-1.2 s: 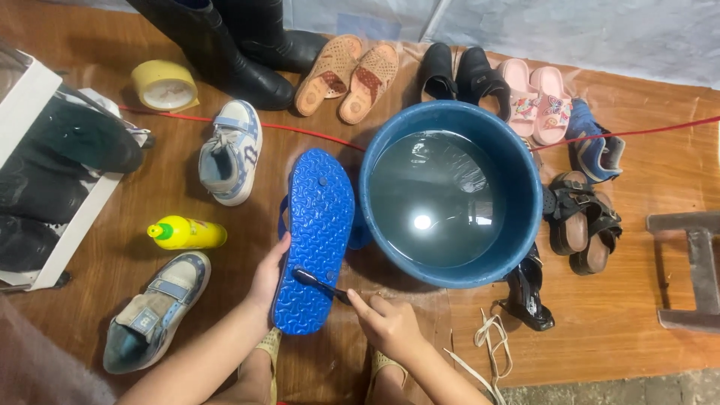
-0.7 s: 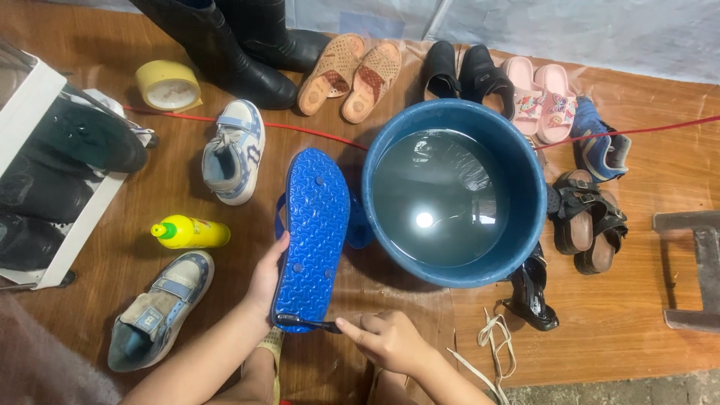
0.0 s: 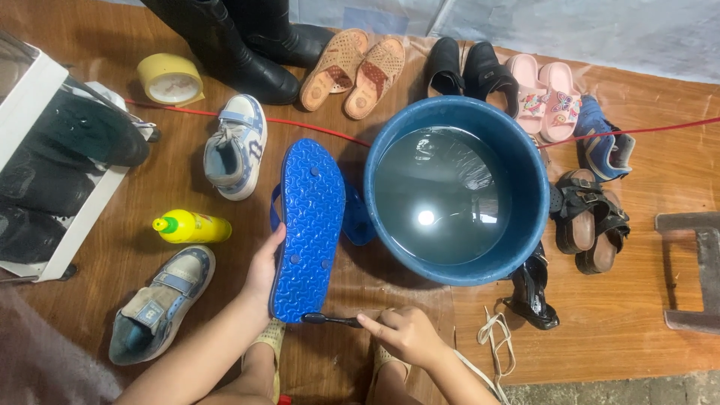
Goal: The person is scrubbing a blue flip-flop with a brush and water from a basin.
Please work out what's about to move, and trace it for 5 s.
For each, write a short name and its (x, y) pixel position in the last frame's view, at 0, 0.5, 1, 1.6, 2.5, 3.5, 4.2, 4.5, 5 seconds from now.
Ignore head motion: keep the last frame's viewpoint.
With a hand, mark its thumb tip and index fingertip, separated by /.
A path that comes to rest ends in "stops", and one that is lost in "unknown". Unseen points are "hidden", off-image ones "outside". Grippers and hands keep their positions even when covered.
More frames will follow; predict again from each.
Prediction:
blue flip-flop: (308, 231) (307, 230) (271, 215) (272, 222) (291, 229) (321, 261) (334, 253) (340, 258) (358, 271)
black toothbrush: (335, 320) (346, 313) (321, 305) (331, 313) (337, 317) (431, 230) (435, 213) (423, 208) (449, 211)
left hand: (280, 226)/(300, 219) (282, 227)/(302, 220) (257, 222)/(274, 203) (242, 219)/(269, 194) (259, 217)/(310, 204) (289, 261)/(316, 263) (345, 281)/(311, 220) (349, 298)/(319, 234) (330, 298)/(307, 233)
right hand: (379, 327)/(359, 313) (384, 320)/(369, 310) (352, 332)/(338, 308) (354, 324)/(343, 310) (370, 316)/(357, 307) (437, 243)/(434, 236) (438, 237)/(443, 226) (420, 246)/(427, 225) (432, 254)/(444, 230)

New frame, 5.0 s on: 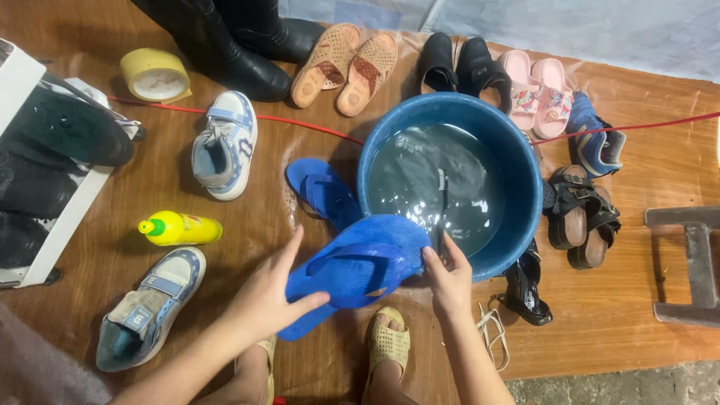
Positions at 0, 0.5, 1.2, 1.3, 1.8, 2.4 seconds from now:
blue flip-flop: (352, 271) (346, 268) (341, 246) (341, 246) (342, 252) (344, 255)
black toothbrush: (442, 209) (465, 207) (347, 276) (354, 275) (347, 273) (350, 278)
left hand: (325, 299)/(300, 233) (313, 306)/(320, 291) (314, 290)/(319, 275) (315, 289)/(318, 274) (315, 295)/(321, 278) (316, 297)/(321, 281)
right hand: (426, 253)/(437, 229) (451, 255)/(460, 227) (378, 313)/(372, 281) (382, 310)/(377, 279) (375, 307)/(368, 277) (379, 311)/(370, 278)

